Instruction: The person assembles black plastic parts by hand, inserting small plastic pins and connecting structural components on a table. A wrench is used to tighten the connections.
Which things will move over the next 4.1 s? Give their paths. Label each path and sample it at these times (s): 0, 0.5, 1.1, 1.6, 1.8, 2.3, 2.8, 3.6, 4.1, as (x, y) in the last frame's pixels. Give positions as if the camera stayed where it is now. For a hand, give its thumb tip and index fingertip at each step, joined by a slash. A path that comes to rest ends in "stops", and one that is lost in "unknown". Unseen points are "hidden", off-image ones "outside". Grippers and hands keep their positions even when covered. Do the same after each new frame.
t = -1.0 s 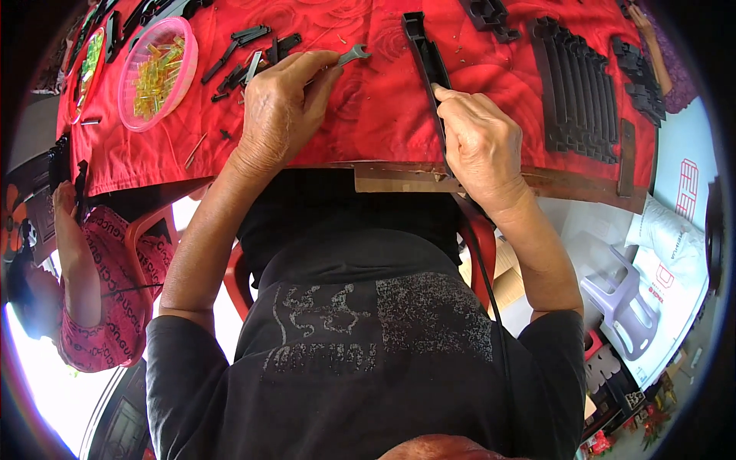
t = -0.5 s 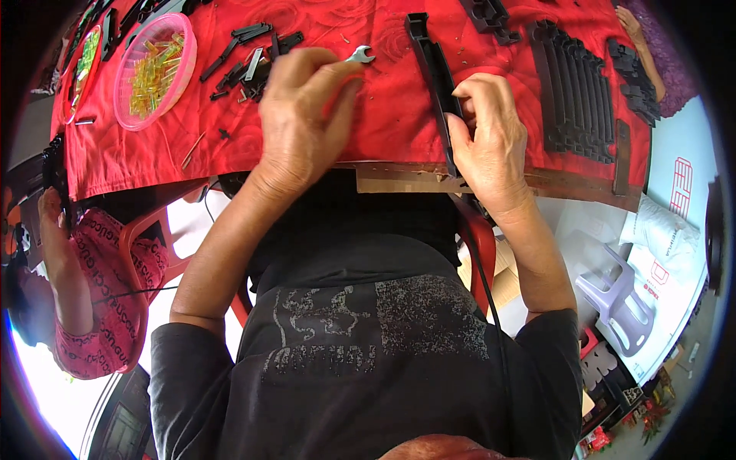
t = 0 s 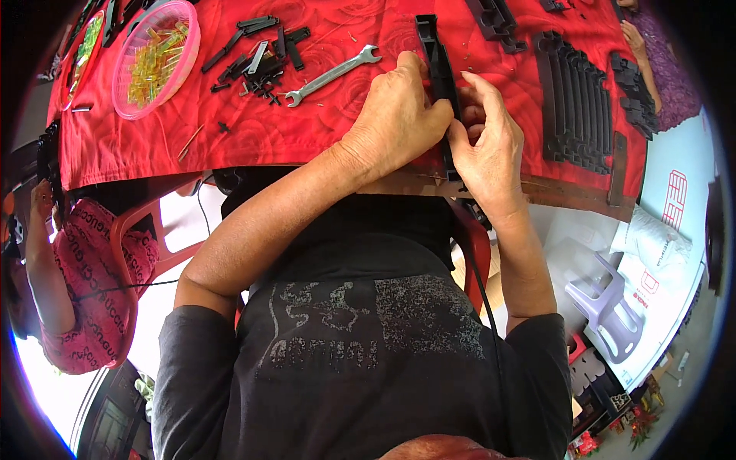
long black plastic channel part: (443, 94) (448, 91) (458, 81) (465, 82) (470, 82) (476, 83) (484, 84) (484, 83) (496, 86)
left hand: (445, 103)/(417, 75) (444, 101)/(428, 80) (446, 104)/(437, 70) (452, 111)/(444, 73) (458, 122)/(446, 65) (448, 125)/(453, 64) (453, 118)/(453, 72) stops
right hand: (452, 122)/(466, 77) (447, 113)/(458, 64) (447, 111)/(469, 64) (460, 114)/(473, 68) (465, 112)/(474, 66) (495, 91)/(479, 61) (500, 95)/(481, 55) (502, 103)/(480, 66) (515, 101)/(500, 57)

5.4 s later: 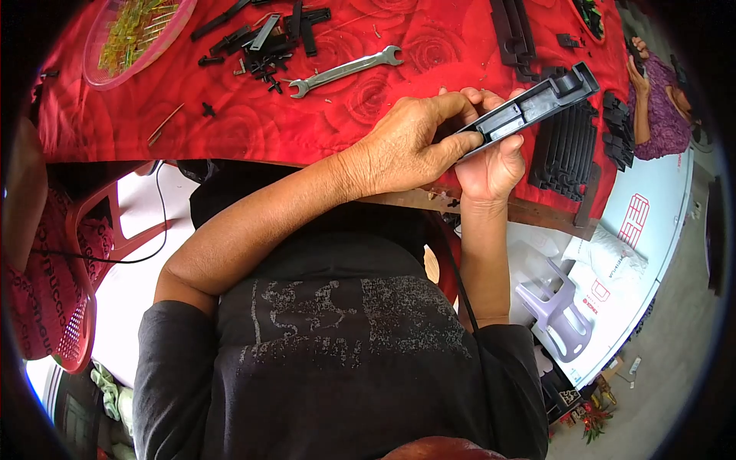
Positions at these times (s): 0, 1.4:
left hand: (469, 143)/(466, 128) (501, 135)/(488, 150)
right hand: (522, 148)/(506, 103) (514, 171)/(516, 104)

